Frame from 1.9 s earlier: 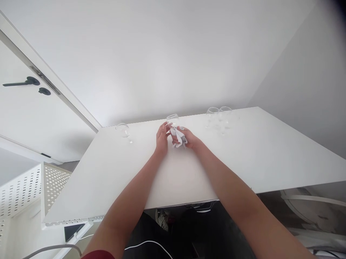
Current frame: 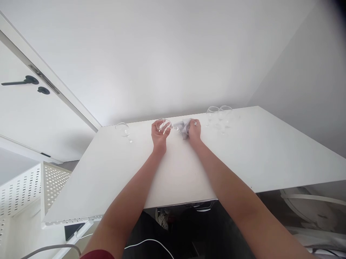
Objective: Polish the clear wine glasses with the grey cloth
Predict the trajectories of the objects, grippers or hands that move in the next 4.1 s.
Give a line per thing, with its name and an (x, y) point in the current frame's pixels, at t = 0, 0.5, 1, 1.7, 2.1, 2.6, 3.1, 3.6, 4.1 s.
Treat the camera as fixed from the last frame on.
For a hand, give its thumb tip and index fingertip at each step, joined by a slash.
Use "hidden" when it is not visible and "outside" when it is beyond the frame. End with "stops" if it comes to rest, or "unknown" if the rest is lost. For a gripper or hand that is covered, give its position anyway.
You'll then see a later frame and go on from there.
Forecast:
grey cloth: (183, 129) (182, 131) (181, 134) (185, 134) (174, 137) hidden hidden hidden hidden
clear wine glass: (168, 127) (169, 128) (169, 128) (169, 128) (165, 128) (164, 128) (192, 127) (215, 125) (215, 125)
left hand: (169, 128)/(162, 122) (174, 130)/(164, 122) (174, 129)/(167, 122) (173, 129)/(166, 122) (172, 129)/(161, 122) (170, 127)/(161, 122) (162, 125)/(158, 123) stops
right hand: (190, 116)/(188, 124) (177, 127)/(180, 126) (175, 128)/(177, 125) (185, 126)/(183, 126) (174, 140)/(166, 139) (168, 145)/(166, 143) (195, 151)/(187, 141) (216, 149)/(209, 138) (216, 149)/(210, 137)

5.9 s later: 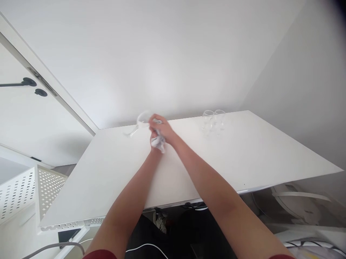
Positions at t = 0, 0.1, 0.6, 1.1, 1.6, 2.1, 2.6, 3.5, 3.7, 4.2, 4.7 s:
grey cloth: (158, 141) (177, 141) (182, 133) (181, 127) (178, 134) (178, 137) (179, 137) (178, 132) (176, 135) stops
clear wine glass: (141, 123) (163, 122) (167, 128) (170, 129) (168, 132) (171, 136) (171, 136) (172, 132) (168, 133) stops
right hand: (149, 123)/(153, 125) (169, 121)/(171, 124) (185, 123)/(180, 116) (178, 125)/(179, 122) (177, 128)/(174, 128) (178, 137)/(172, 135) (175, 138)/(174, 136) (178, 128)/(174, 129) (175, 137)/(172, 133) stops

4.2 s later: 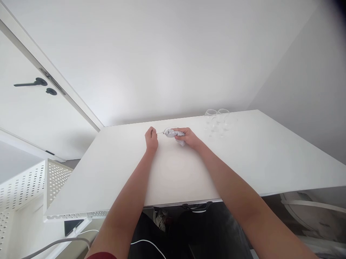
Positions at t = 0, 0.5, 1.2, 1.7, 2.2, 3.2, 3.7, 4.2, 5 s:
grey cloth: (175, 135) (175, 135) (176, 134) (176, 134) (176, 134) (176, 135) (183, 129) (181, 122) (178, 132)
clear wine glass: (167, 133) (167, 133) (167, 133) (168, 132) (168, 133) (168, 133) (174, 128) (164, 121) (172, 125)
right hand: (175, 137)/(172, 132) (175, 135)/(172, 132) (175, 134)/(171, 131) (175, 133)/(171, 131) (176, 132)/(172, 131) (176, 137)/(172, 133) (180, 127)/(179, 125) (186, 120)/(181, 123) (179, 128)/(178, 126)

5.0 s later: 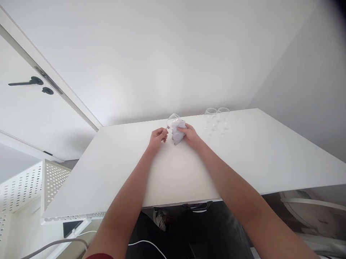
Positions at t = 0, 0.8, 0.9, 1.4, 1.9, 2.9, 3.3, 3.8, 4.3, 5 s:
grey cloth: (178, 131) (178, 131) (175, 127) (178, 129) (183, 131) (169, 138) (169, 141) (170, 142) (168, 141) (172, 140)
clear wine glass: (171, 124) (171, 128) (167, 124) (175, 130) (177, 131) (167, 126) (162, 130) stops
left hand: (167, 129)/(167, 135) (168, 130)/(167, 136) (164, 128)/(164, 135) (172, 134)/(168, 139) (173, 135)/(171, 139) (165, 129)/(165, 124) (162, 126)/(164, 123) (163, 127)/(165, 123) (162, 128)/(162, 122) (160, 127)/(162, 122)
right hand: (178, 128)/(177, 125) (184, 120)/(175, 117) (183, 121)/(177, 113) (172, 133)/(169, 131) (185, 119)/(180, 123) (168, 129)/(170, 137) (168, 132)/(166, 138) (165, 140)/(166, 141) (164, 137)/(165, 137) (166, 133)/(166, 139)

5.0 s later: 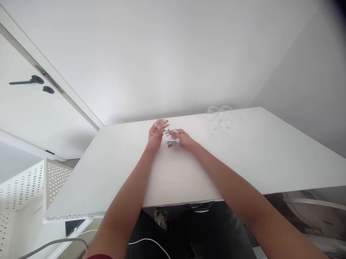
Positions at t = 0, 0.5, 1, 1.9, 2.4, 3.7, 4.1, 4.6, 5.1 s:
grey cloth: (174, 139) (175, 131) (176, 134) (182, 131) (182, 130) hidden hidden (173, 156) (177, 154)
clear wine glass: (163, 128) (160, 126) (163, 127) (169, 129) (169, 128) (196, 124) (202, 122) stops
left hand: (162, 126)/(164, 121) (164, 129)/(155, 119) (168, 131)/(159, 121) (174, 134)/(169, 123) (172, 133)/(167, 122) (161, 125)/(164, 124) (162, 124)/(166, 128) (166, 126)/(159, 138) (169, 129)/(162, 140)
right hand: (167, 132)/(168, 138) (181, 119)/(173, 126) (173, 126)/(173, 129) (179, 124)/(179, 128) (179, 124)/(180, 129) (186, 143)/(190, 133) (191, 141)/(199, 131) (162, 150)/(167, 153) (164, 149)/(170, 153)

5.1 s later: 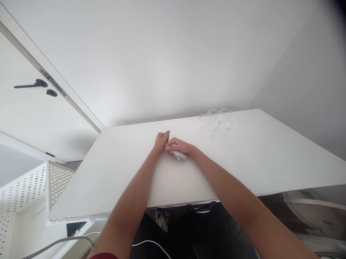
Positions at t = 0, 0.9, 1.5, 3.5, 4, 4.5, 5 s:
clear wine glass: (214, 124) (214, 124) (214, 124) (214, 124) (216, 125) (205, 128) (151, 136)
clear wine glass: (203, 123) (203, 123) (203, 123) (203, 123) (201, 123) (199, 124) (143, 134)
clear wine glass: (212, 117) (212, 117) (212, 117) hidden hidden hidden (148, 127)
clear wine glass: (224, 118) (224, 118) (224, 118) (224, 118) (226, 118) (214, 118) (156, 125)
left hand: (170, 131)/(163, 141) (171, 132)/(163, 142) (172, 132)/(164, 141) (221, 115)/(227, 111) (217, 121)/(231, 117) (203, 123)/(211, 125) (149, 131)/(152, 128)

